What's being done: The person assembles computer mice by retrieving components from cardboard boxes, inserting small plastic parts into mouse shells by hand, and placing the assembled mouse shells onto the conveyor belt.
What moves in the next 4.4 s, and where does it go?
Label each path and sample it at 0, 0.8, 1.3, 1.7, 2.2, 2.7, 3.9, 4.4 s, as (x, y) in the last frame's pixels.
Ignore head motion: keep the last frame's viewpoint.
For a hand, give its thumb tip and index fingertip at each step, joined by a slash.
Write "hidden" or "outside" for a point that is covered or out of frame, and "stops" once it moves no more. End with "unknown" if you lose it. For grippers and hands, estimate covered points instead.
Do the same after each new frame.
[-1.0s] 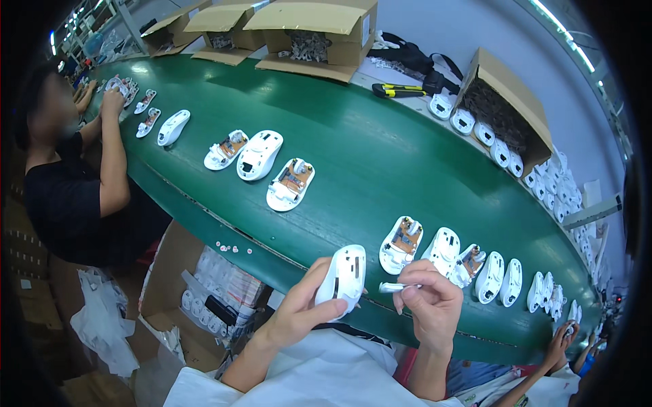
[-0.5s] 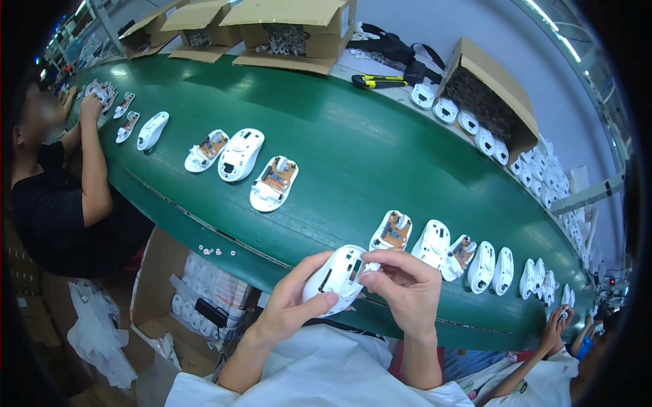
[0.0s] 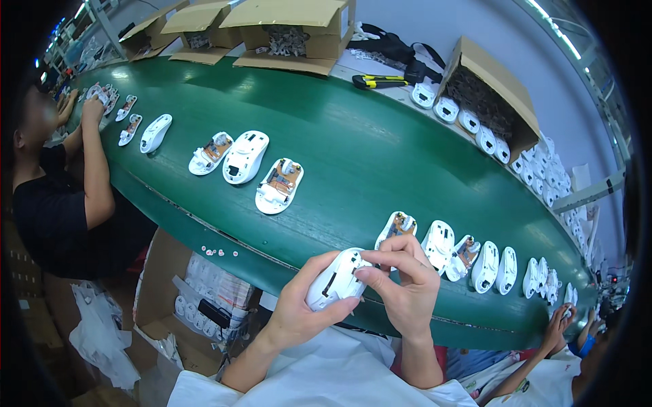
white mouse top shell: (337, 279) (319, 269) (279, 294) (254, 327) (258, 328) (316, 259) (364, 242) (360, 250)
left hand: (352, 305)/(347, 255) (336, 299)/(329, 253) (294, 322)/(291, 276) (267, 355)/(265, 304) (267, 359)/(259, 312) (331, 286)/(323, 244) (371, 271)/(365, 232) (372, 274)/(367, 234)
right hand: (359, 275)/(364, 256) (342, 261)/(341, 245) (312, 282)/(296, 270) (276, 309)/(260, 300) (291, 312)/(280, 273) (346, 237)/(326, 233) (377, 240)/(371, 225) (376, 235)/(363, 230)

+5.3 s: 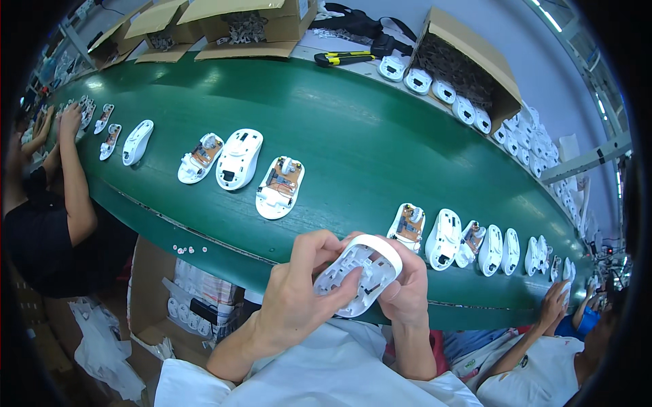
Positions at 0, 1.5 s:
white mouse top shell: (358, 275) (218, 246)
left hand: (353, 279)/(337, 243) (237, 282)/(250, 226)
right hand: (375, 299)/(363, 235) (299, 115)/(299, 115)

